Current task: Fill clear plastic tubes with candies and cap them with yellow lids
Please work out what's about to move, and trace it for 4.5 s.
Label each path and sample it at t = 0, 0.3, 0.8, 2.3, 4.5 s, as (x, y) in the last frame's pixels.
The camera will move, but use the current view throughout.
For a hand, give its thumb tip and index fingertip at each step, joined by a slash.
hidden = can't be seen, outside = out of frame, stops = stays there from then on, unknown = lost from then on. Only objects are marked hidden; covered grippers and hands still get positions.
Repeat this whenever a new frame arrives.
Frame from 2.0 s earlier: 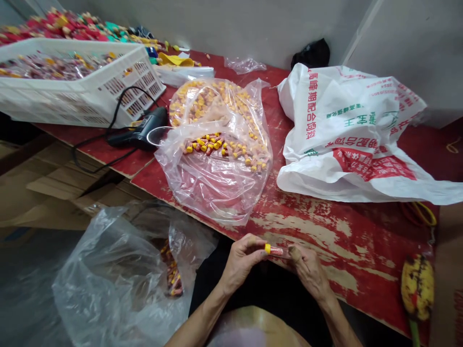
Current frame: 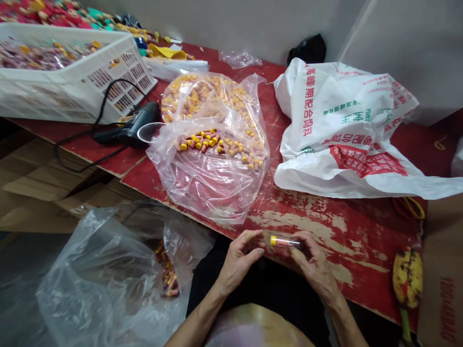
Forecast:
small pink tube with yellow cap: (280, 241) (301, 241) (300, 239) (279, 251) hidden
clear plastic sleeve: (291, 243) hidden hidden (290, 254) hidden
left hand: (265, 251)/(265, 233) (260, 243)/(262, 238) (266, 242)/(269, 238) (274, 255)/(274, 248) (161, 254)/(163, 250)
right hand: (294, 247)/(291, 241) (310, 243)/(308, 242) (304, 240)/(304, 243) (284, 257)/(280, 249) (308, 187)/(305, 184)

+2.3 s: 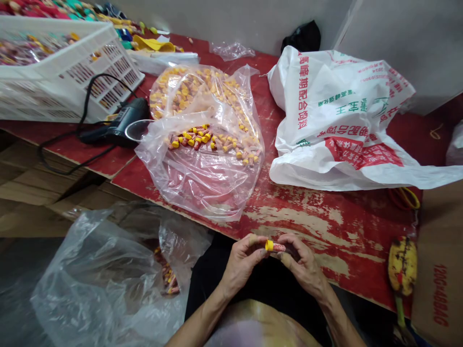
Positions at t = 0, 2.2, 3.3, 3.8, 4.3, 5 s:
small pink tube with yellow cap: hidden hidden hidden hidden (201, 194) (271, 223)
left hand: (269, 251)/(269, 244) (155, 255)/(158, 251) (197, 139)/(196, 137) (194, 167)/(193, 169) (203, 197)/(200, 194) (269, 228)/(263, 217)
right hand: (280, 253)/(276, 245) (303, 181)/(301, 178) unknown

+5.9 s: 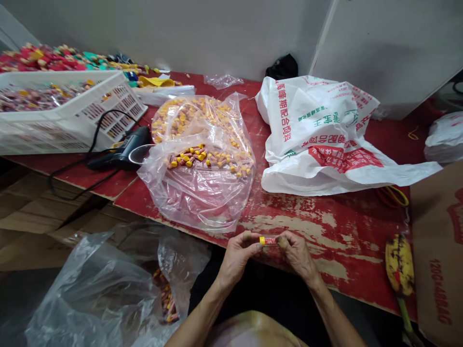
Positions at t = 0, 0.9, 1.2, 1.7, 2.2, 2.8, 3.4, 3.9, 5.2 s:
small pink tube with yellow cap: (268, 240) (265, 242) (250, 231) (228, 209) (211, 192) (208, 206) (203, 220) (194, 219) (250, 241)
clear plastic sleeve: (276, 241) (272, 242) (280, 232) (271, 239) (266, 239) (266, 236) (227, 226) (225, 224) (263, 244)
left hand: (263, 245)/(261, 239) (260, 244)/(257, 242) (246, 235)/(242, 233) (222, 208)/(222, 205) (215, 194)/(218, 189) (209, 210)/(203, 203) (201, 226)/(201, 222) (195, 224)/(189, 219) (246, 245)/(246, 234)
right hand: (277, 238)/(277, 247) (280, 239)/(280, 243) (293, 233)/(292, 230) (279, 238)/(279, 235) (274, 240)/(274, 236) (272, 237)/(274, 231) (233, 229)/(235, 221) (237, 216)/(235, 218) (270, 243)/(266, 240)

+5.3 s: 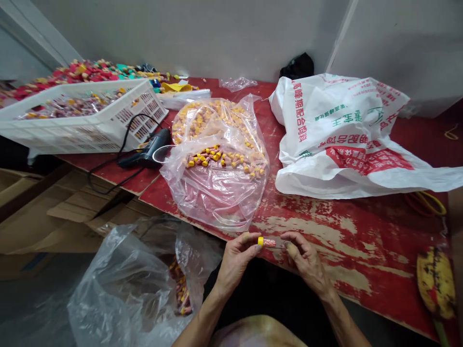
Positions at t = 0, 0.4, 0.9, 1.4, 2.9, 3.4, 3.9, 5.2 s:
small pink tube with yellow cap: (266, 242) (271, 242) (272, 241) (272, 241) (253, 233) (252, 229) (262, 231) (275, 246)
clear plastic sleeve: (278, 244) (281, 245) (282, 243) (282, 243) (295, 241) (288, 246) (275, 257) (286, 251)
left hand: (264, 246)/(263, 235) (265, 245)/(264, 236) (267, 243)/(266, 236) (267, 245)/(266, 239) (255, 237)/(255, 229) (252, 233)/(253, 229) (261, 235)/(261, 229) (270, 249)/(267, 243)
right hand: (285, 244)/(280, 240) (284, 249)/(280, 242) (286, 246)/(281, 241) (286, 245)/(284, 243) (310, 242)/(307, 238) (304, 240)/(296, 240) (285, 255)/(274, 238) (289, 253)/(284, 245)

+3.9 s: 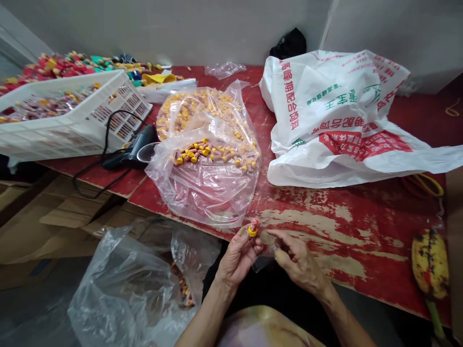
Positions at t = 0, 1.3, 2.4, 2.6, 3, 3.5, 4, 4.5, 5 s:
small pink tube with yellow cap: (253, 227) (267, 242) (299, 236) (304, 234) (283, 247) (301, 241) (305, 241) (314, 237) (306, 246)
clear plastic sleeve: (266, 254) (279, 245) (307, 238) (312, 236) (289, 248) (311, 243) (318, 242) (325, 241) (314, 249)
left hand: (252, 232)/(252, 225) (262, 246)/(259, 239) (265, 242)/(268, 236) (266, 244)/(268, 239) (277, 253)/(278, 255) (259, 239)/(261, 239) (268, 239)/(269, 236) (291, 262)/(300, 259) (289, 254)/(294, 245)
right hand: (276, 251)/(266, 234) (282, 247)/(277, 240) (295, 234)/(299, 239) (307, 230)/(306, 234) (289, 250)/(287, 244) (305, 245)/(303, 243) (309, 238)/(311, 244) (316, 241)/(313, 235) (314, 242)/(308, 245)

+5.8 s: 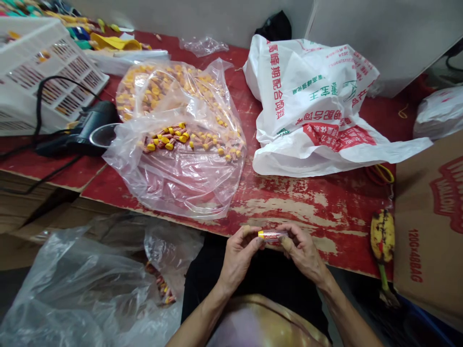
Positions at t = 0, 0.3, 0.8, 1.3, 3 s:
small pink tube with yellow cap: (267, 235) (267, 237) (261, 234) (259, 239) (244, 260)
clear plastic sleeve: (276, 236) (274, 237) (271, 236) (265, 240) (249, 260)
left hand: (264, 239)/(263, 233) (263, 241)/(261, 235) (259, 237)/(259, 231) (260, 240)/(259, 232) (229, 265)/(238, 257)
right hand: (279, 236)/(275, 233) (280, 231)/(276, 232) (273, 237)/(271, 237) (270, 237)/(272, 243) (254, 249)/(259, 245)

